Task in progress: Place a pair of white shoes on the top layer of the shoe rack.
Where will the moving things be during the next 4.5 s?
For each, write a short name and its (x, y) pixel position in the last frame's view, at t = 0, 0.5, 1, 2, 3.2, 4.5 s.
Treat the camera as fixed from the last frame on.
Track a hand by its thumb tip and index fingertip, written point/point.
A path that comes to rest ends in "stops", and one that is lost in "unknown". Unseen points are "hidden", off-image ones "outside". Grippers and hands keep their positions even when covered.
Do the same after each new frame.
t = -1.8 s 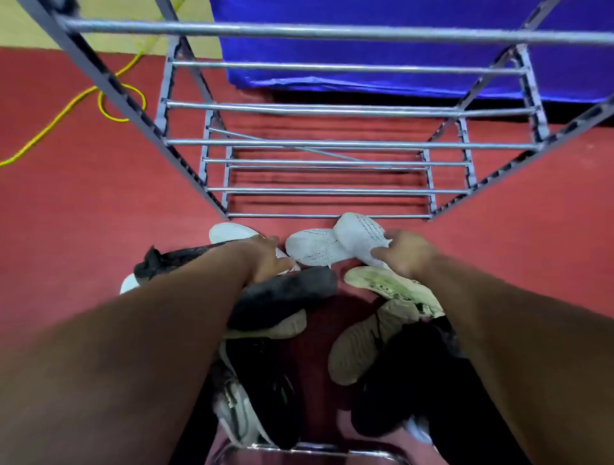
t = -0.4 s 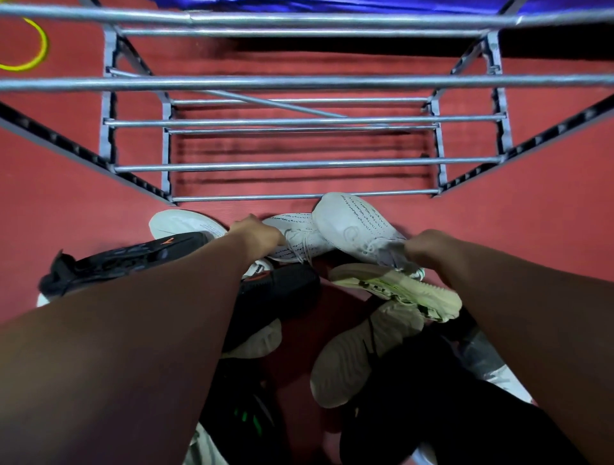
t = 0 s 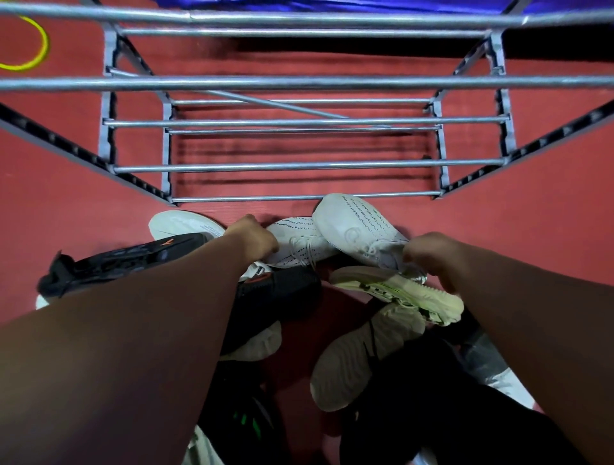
white knit sneaker with green tag: (361, 231) (357, 234) (369, 227) (414, 301) hidden hidden
left hand: (273, 247)/(277, 234) (270, 253)/(277, 235) (293, 228)/(294, 241) outside unknown
right hand: (419, 267)/(413, 266) (409, 270)/(407, 267) (415, 272)/(413, 267) outside unknown

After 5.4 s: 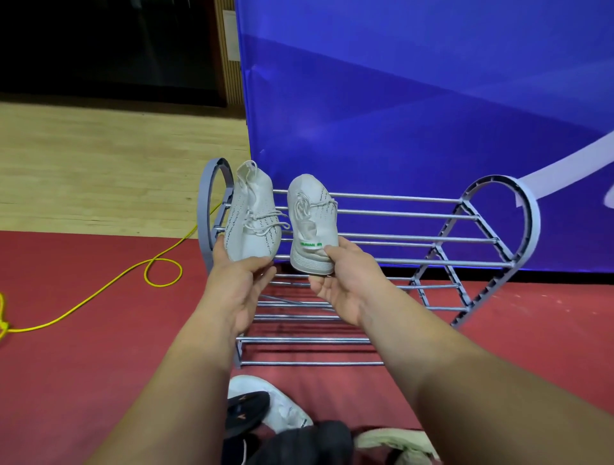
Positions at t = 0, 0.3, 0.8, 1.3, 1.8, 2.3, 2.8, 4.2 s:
white knit sneaker with green tag: (252, 217) (251, 217) (249, 220) (255, 238) stops
white sneaker with black lettering: hidden hidden hidden hidden (142, 455) (142, 455) (142, 455) (177, 464)
white sneaker with black lettering: (274, 403) (274, 403) (274, 403) (274, 403) (274, 403) (274, 403) (274, 403) (267, 413)
left hand: (270, 262)/(239, 229) (268, 261)/(238, 233) (265, 261)/(226, 237) (216, 362)/(212, 362) (255, 451)/(250, 458) (242, 464)/outside outside outside/(243, 455)
right hand: (322, 250)/(316, 238) (323, 247)/(317, 237) (347, 248)/(347, 252) (362, 337)/(359, 357) (370, 398)/(371, 410) (334, 417)/(331, 425) (279, 431)/(281, 419) (280, 429)/(284, 432)

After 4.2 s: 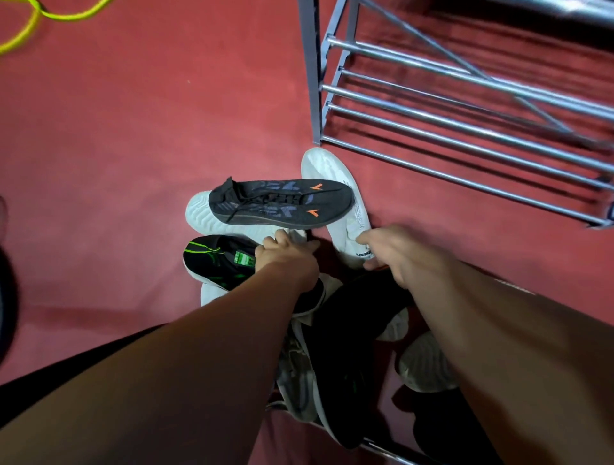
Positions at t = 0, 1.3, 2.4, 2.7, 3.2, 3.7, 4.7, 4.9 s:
white sneaker with black lettering: (235, 224) (248, 222) (537, 354) hidden hidden hidden hidden hidden
white sneaker with black lettering: (343, 211) (345, 213) outside hidden hidden hidden hidden hidden
black sneaker with green stripes: (238, 266) (259, 290) stops
left hand: (303, 263)/(307, 243) (293, 244)/(325, 227) unknown
right hand: (358, 235)/(362, 239) (356, 225)/(354, 234) outside unknown

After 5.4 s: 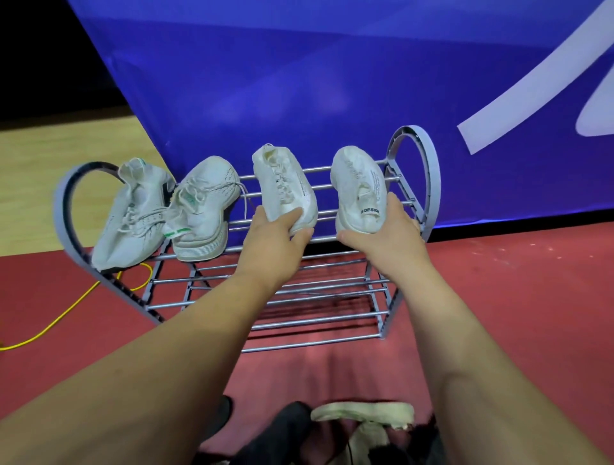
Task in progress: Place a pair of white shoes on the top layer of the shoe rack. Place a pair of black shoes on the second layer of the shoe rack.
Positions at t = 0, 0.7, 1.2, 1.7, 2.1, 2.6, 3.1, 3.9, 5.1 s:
white sneaker with black lettering: (284, 187) (307, 200) (304, 196) (305, 204) stops
white sneaker with black lettering: (360, 190) (359, 192) (360, 191) (360, 203) stops
black sneaker with red tabs: (278, 434) (278, 434) (278, 434) (278, 434) (278, 434) (269, 457) (286, 445) (264, 437) outside
left hand: (308, 227)/(298, 209) (320, 248)/(310, 224) (315, 248)/(301, 222) (231, 337)/(215, 301) (181, 404)/(170, 378) (223, 453)/(217, 445) outside/(233, 445) (228, 437)/(242, 452) outside
right hand: (337, 232)/(369, 202) (345, 232)/(368, 206) (364, 230)/(380, 205) (362, 313)/(371, 321) (295, 377)/(307, 373) (280, 426)/(287, 433) (277, 447)/(278, 454) (257, 438)/(260, 456) (380, 456)/(393, 463)

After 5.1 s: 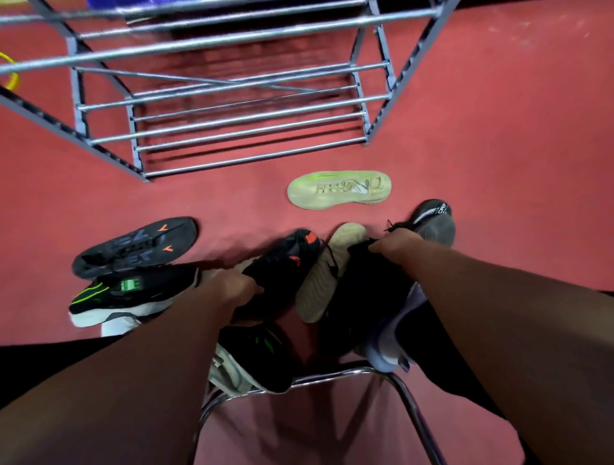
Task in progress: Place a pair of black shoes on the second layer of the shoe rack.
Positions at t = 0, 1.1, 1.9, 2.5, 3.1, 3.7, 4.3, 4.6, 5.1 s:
black sneaker with red tabs: (278, 272) (168, 182) (155, 113) (250, 220) (290, 214) (300, 224) stops
black sneaker with red tabs: (436, 231) (436, 231) (436, 231) (436, 231) (436, 231) (411, 248) (381, 211) (379, 220) (383, 212)
dark shoe with blue and orange markings: (360, 288) (380, 147) (302, 93) (357, 261) (321, 260) stops
left hand: (262, 291)/(260, 289) (79, 331)/(78, 314) (107, 220)/(95, 182) (231, 276)/(226, 278) (299, 246)/(298, 239) (310, 250)/(301, 241) (311, 250)/(303, 241) (311, 254)/(304, 245) (314, 254)/(307, 248)
right hand: (368, 249)/(378, 253) (478, 177)/(463, 191) (349, 198)/(352, 154) (384, 257)/(393, 254) (410, 249)/(404, 252) (382, 258)/(382, 264) (379, 236)/(386, 221) (365, 248)/(356, 260) (356, 241)/(368, 240)

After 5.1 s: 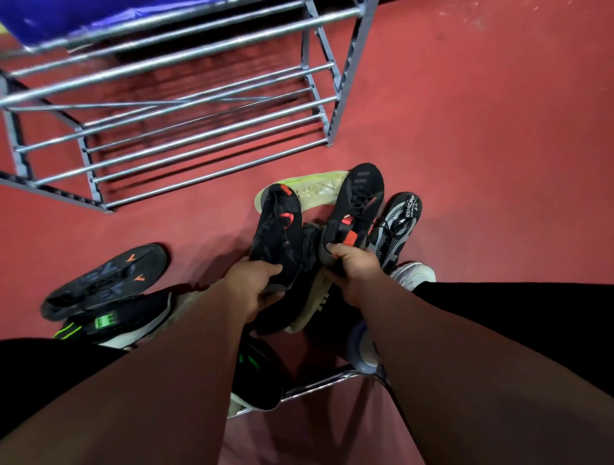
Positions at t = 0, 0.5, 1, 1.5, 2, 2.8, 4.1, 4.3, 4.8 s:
black sneaker with red tabs: (277, 235) (228, 230) outside outside outside outside outside stops
black sneaker with red tabs: (352, 213) (319, 223) (207, 211) outside outside (32, 37) (19, 17) stops
left hand: (282, 267)/(276, 261) (233, 253)/(239, 254) outside outside outside outside (132, 230)/(127, 218) (189, 264)/(191, 246) (225, 289)/(227, 281)
right hand: (325, 247)/(338, 244) (326, 223)/(323, 233) (250, 216)/(248, 240) (45, 151)/(31, 132) outside (31, 77)/(57, 94) (281, 79)/(292, 92) (362, 172)/(364, 171) (334, 256)/(339, 262)

